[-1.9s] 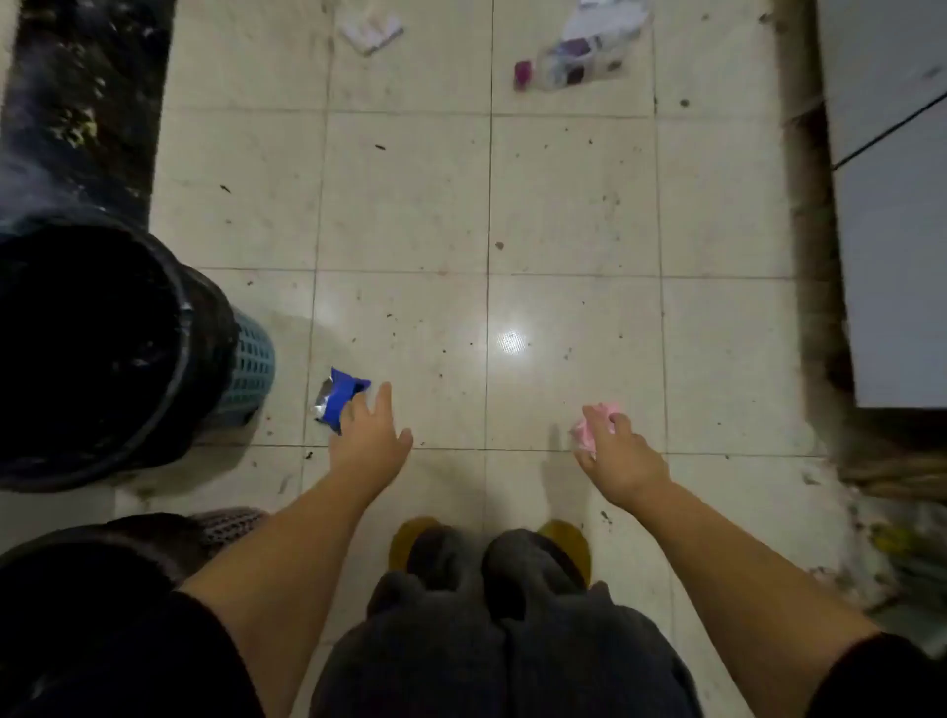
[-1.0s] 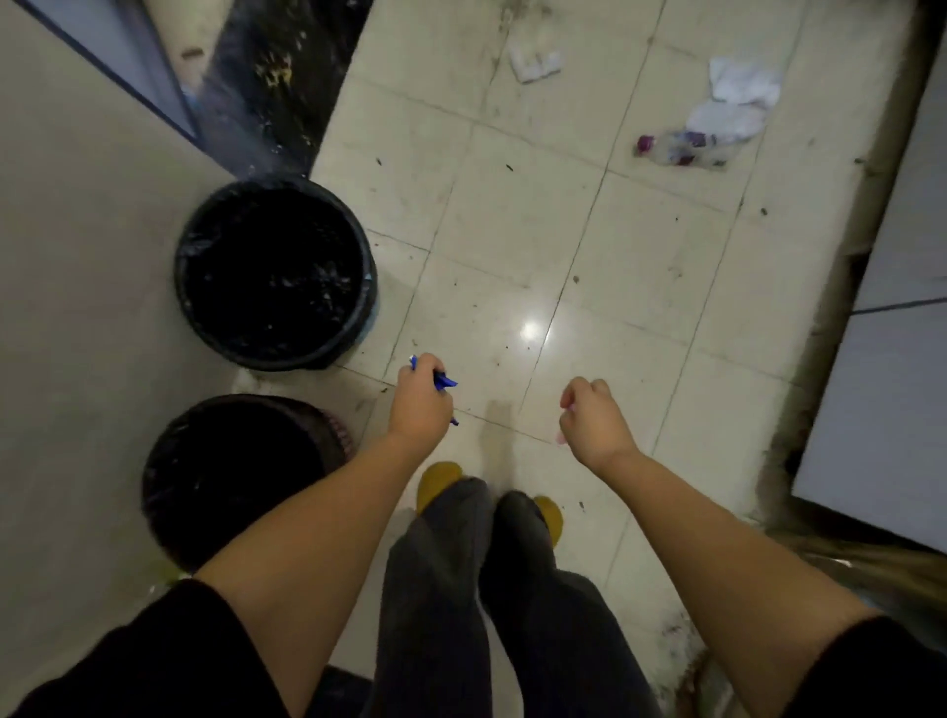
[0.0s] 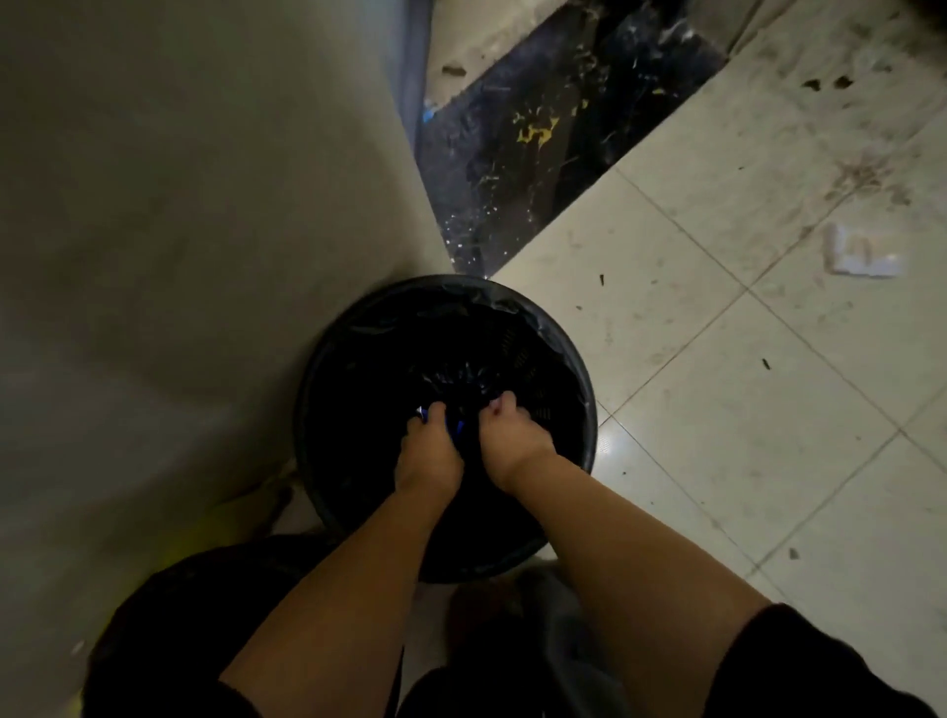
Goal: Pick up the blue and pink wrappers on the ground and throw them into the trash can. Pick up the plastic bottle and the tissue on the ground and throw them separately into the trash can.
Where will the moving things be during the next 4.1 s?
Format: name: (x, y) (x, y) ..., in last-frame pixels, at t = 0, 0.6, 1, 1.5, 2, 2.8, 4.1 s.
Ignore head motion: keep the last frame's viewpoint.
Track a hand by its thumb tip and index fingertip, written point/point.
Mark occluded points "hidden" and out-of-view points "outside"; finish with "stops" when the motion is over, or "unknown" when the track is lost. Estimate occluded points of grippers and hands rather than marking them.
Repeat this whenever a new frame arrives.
blue wrapper: (441, 420) (449, 444) stops
clear plastic bottle with magenta cap: outside outside outside outside outside outside (273, 621)
white tissue: outside outside outside outside outside outside (429, 427)
left hand: (447, 445)/(441, 409) (447, 440)/(415, 345) unknown
right hand: (496, 440)/(493, 405) (536, 464)/(529, 396) unknown

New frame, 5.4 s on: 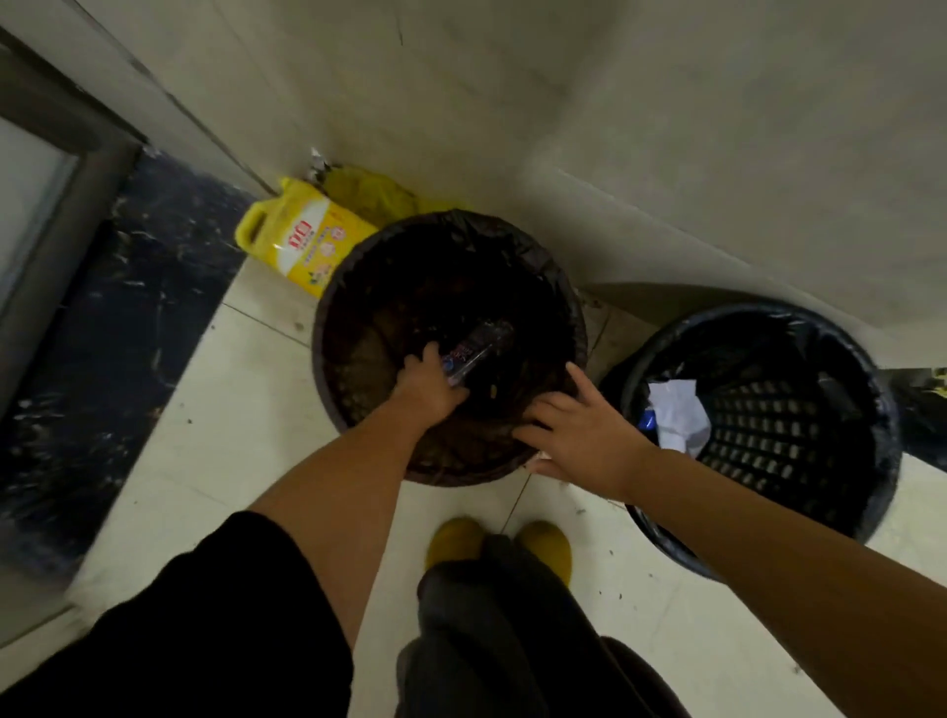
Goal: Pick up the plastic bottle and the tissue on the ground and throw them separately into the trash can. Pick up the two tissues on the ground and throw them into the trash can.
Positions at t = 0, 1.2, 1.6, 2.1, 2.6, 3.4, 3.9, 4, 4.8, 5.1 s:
clear plastic bottle with magenta cap: (472, 352) hidden hidden hidden hidden hidden (531, 380) (531, 380) hidden hidden
white tissue: outside outside outside outside outside hidden (788, 481) (730, 460) (736, 500) (736, 500)
stained folded tissue: outside outside outside (939, 716) outside outside (671, 405) (655, 397) (681, 447) (681, 447)

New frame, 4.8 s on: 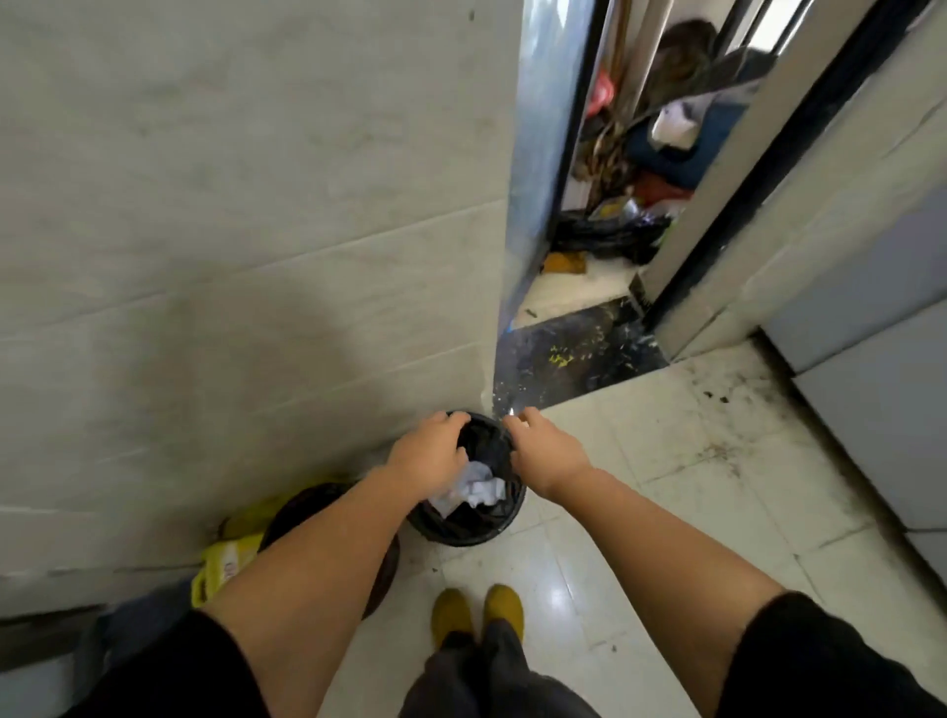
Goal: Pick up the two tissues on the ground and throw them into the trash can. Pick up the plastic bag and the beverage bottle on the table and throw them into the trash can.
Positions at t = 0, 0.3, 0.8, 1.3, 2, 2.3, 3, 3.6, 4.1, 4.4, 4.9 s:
clear plastic bag: hidden hidden hidden hidden hidden hidden hidden outside (446, 557) (440, 501) (452, 483)
red and blue beverage bottle: hidden hidden hidden hidden hidden hidden hidden outside (597, 637) (515, 498) (487, 476)
left hand: (461, 444)/(465, 416) (480, 435)/(491, 389) (534, 581)/(566, 523) outside unknown
right hand: (520, 452)/(511, 427) (573, 461)/(570, 427) (632, 691)/(658, 649) outside unknown

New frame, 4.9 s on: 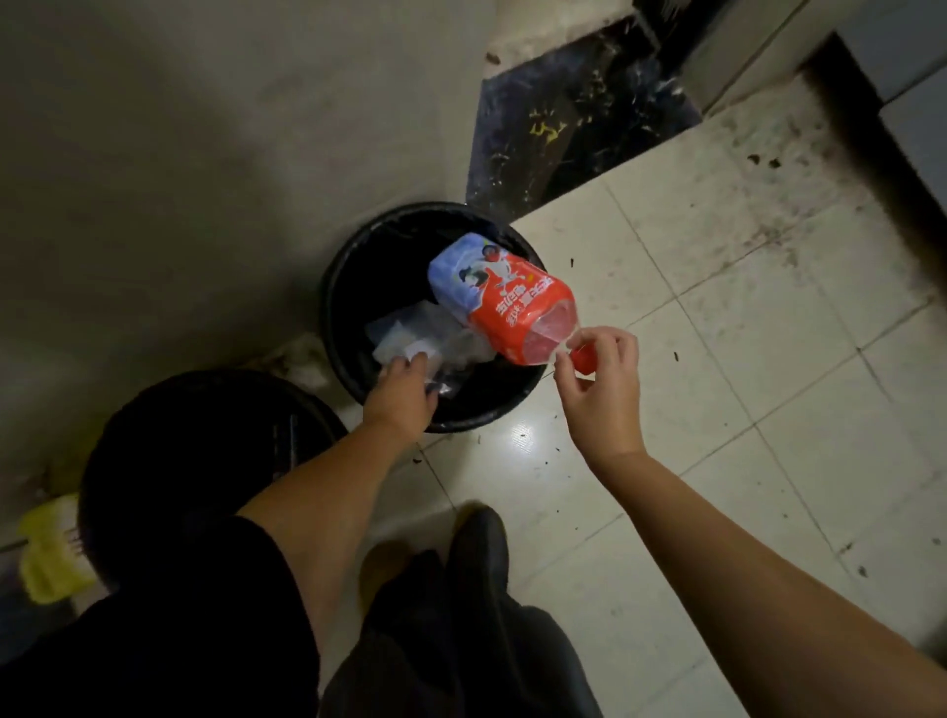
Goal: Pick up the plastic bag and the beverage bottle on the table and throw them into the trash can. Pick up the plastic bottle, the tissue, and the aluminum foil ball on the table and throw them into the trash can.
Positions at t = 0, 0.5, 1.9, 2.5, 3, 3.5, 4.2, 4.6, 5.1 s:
red and blue beverage bottle: (506, 301) (206, 477) (242, 502) stops
left hand: (433, 393)/(421, 359) (253, 643)/(260, 592) unknown
right hand: (561, 355)/(568, 344) (265, 501)/(276, 479) unknown

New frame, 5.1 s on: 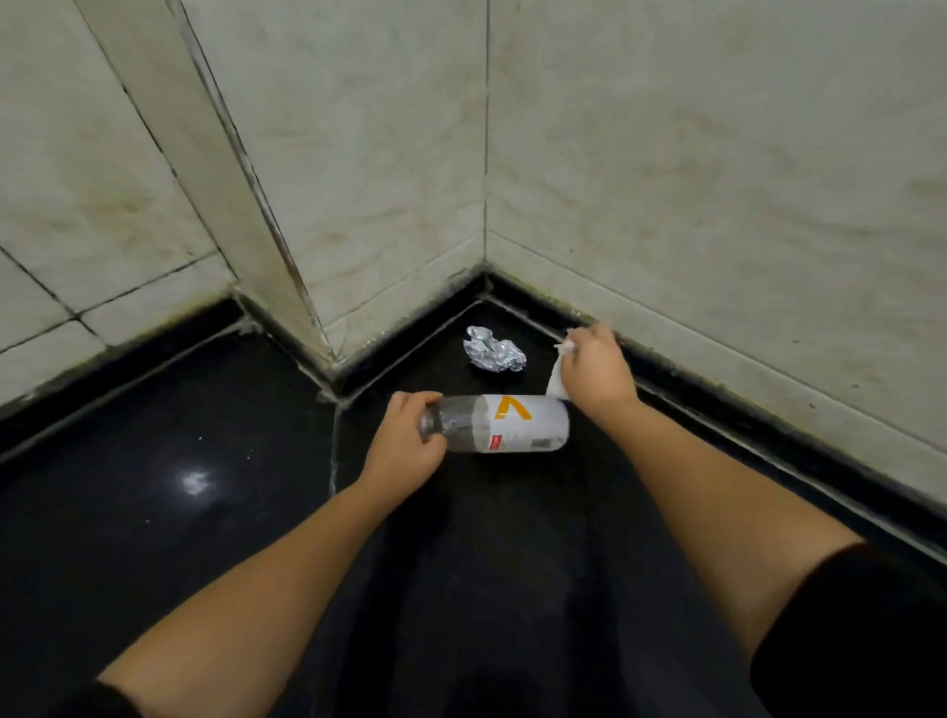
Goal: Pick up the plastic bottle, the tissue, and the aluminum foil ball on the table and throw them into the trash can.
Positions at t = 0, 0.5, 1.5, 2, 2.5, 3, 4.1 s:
plastic bottle with white and orange label: (497, 423) (442, 423) outside hidden hidden hidden hidden
aluminum foil ball: (494, 351) (477, 353) outside hidden hidden hidden hidden
left hand: (434, 436)/(439, 397) (372, 416)/(385, 396) outside unknown
right hand: (572, 350)/(571, 348) (483, 368)/(478, 334) outside/(333, 676) unknown

